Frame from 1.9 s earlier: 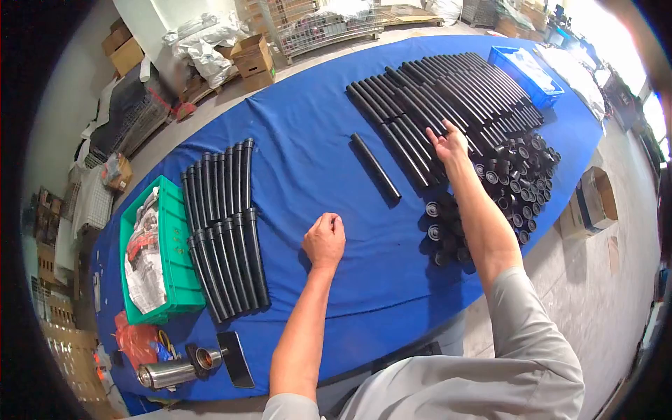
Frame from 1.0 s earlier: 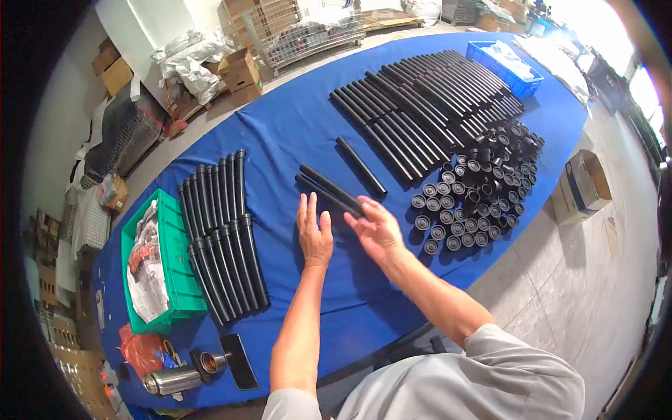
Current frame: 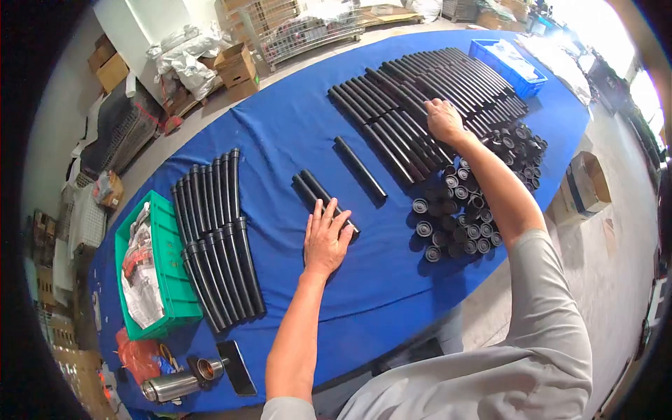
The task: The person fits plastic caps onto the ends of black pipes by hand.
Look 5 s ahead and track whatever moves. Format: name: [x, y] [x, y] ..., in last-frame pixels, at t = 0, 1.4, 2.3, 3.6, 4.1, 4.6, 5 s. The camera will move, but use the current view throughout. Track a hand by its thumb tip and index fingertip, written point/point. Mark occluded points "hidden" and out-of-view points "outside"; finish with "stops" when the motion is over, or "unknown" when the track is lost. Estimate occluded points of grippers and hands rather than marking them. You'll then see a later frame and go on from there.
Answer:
pair of black pipes: hidden hidden [439, 102] [412, 117] [340, 185] [339, 194] [340, 196]
left hand: [351, 227]/[347, 212] [352, 228]/[347, 212] [351, 229]/[346, 213] [349, 226]/[341, 212] [345, 223]/[335, 198] [348, 225]/[347, 204] [351, 228]/[350, 210]
right hand: [430, 115]/[427, 109] [414, 125]/[416, 122] [454, 112]/[457, 115] [448, 133]/[447, 133] [373, 201]/[370, 197] [367, 223]/[370, 212] [439, 152]/[432, 148]

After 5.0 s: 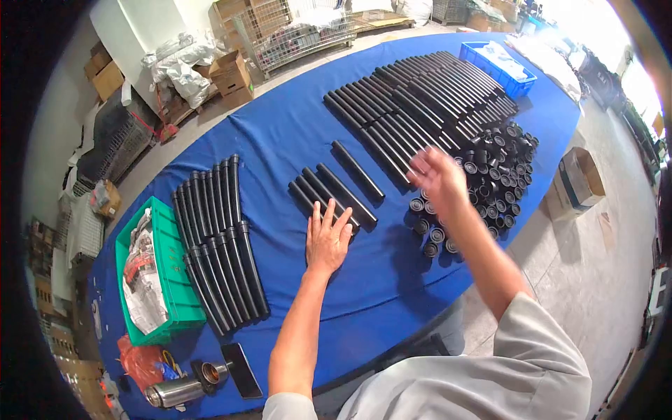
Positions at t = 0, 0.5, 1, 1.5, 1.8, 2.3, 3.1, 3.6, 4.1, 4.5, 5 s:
pair of black pipes: hidden [419, 108] [417, 108] [413, 105] [390, 107] [352, 166] [348, 193] [347, 193] stops
black pipe: [359, 169] [359, 169] [359, 169] [359, 169] [359, 169] [359, 169] [359, 169] [354, 173] [353, 182] stops
left hand: [351, 228]/[349, 211] [351, 226]/[349, 210] [350, 227]/[349, 210] [350, 227]/[348, 210] [348, 224]/[341, 208] [350, 224]/[335, 203] [337, 220]/[323, 203] [320, 217]/[302, 202] [323, 219]/[305, 206] stops
right hand: [432, 152]/[426, 149] [448, 111]/[449, 124] [450, 110]/[445, 119] [443, 108]/[438, 108] [433, 112]/[427, 114] [385, 172]/[379, 169] [390, 218]/[384, 210] [359, 178]/[360, 170] [348, 140]/[355, 116] [345, 133]/[351, 122] [335, 123]/[336, 106]

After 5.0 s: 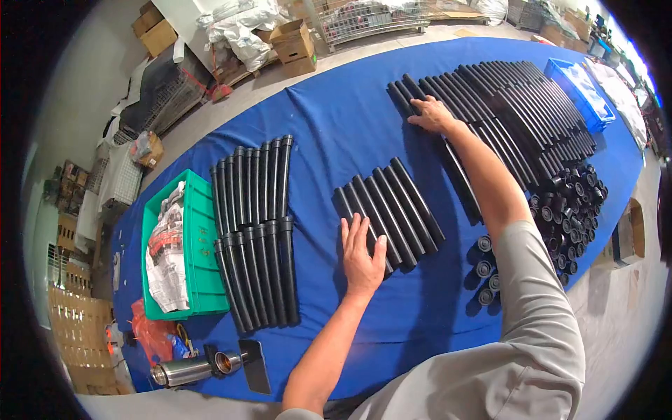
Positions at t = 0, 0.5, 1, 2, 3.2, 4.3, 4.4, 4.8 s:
bunch of three black pipes: [411, 101] [394, 116] [415, 154] [450, 193] hidden hidden hidden hidden
black pipe: hidden hidden hidden hidden [329, 317] [367, 344] [365, 343] [365, 349]
left hand: [383, 237]/[366, 219] [384, 238]/[367, 219] [383, 238]/[367, 219] [388, 229]/[376, 206] [334, 325]/[321, 297] [356, 348]/[344, 339] [355, 352]/[344, 341] [357, 361]/[349, 348]
right hand: [410, 120]/[412, 100] [399, 137]/[397, 130] [426, 180]/[421, 163] [449, 218]/[452, 204] [393, 307]/[394, 296] [379, 359]/[362, 347] [380, 358]/[362, 346] [384, 363]/[361, 353]

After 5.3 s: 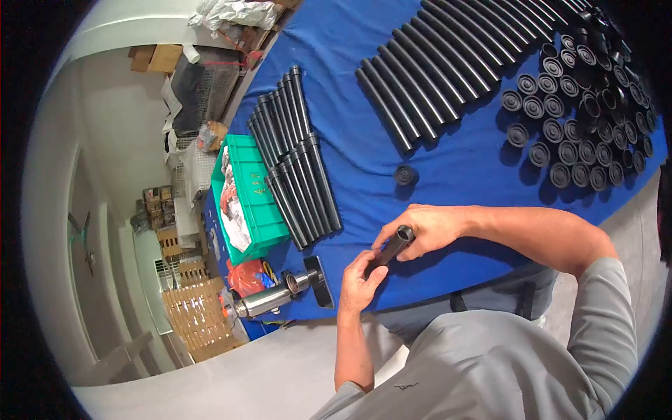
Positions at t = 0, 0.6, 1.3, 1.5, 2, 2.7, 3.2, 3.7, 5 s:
black pipe: [388, 250] [376, 256] [384, 245] [385, 245] [373, 249] [342, 267] [339, 201] [339, 207] [347, 206]
black plastic cap: [406, 175] [406, 175] [406, 175] [406, 175] [406, 175] [404, 181] [400, 179] [395, 183] [405, 185]
left hand: [387, 268]/[381, 254] [362, 257]/[378, 246] [379, 254]/[368, 245] [381, 258]/[369, 245] [364, 260]/[377, 236] [341, 267]/[340, 256] [351, 195]/[340, 185] [350, 199]/[343, 191] [354, 204]/[352, 194]
right hand: [401, 265]/[381, 249] [405, 265]/[378, 249] [398, 257]/[373, 241] [404, 252]/[381, 240] [397, 256]/[389, 240] [410, 194]/[389, 173] [402, 195]/[389, 176] [392, 200]/[385, 177] [397, 201]/[392, 182]

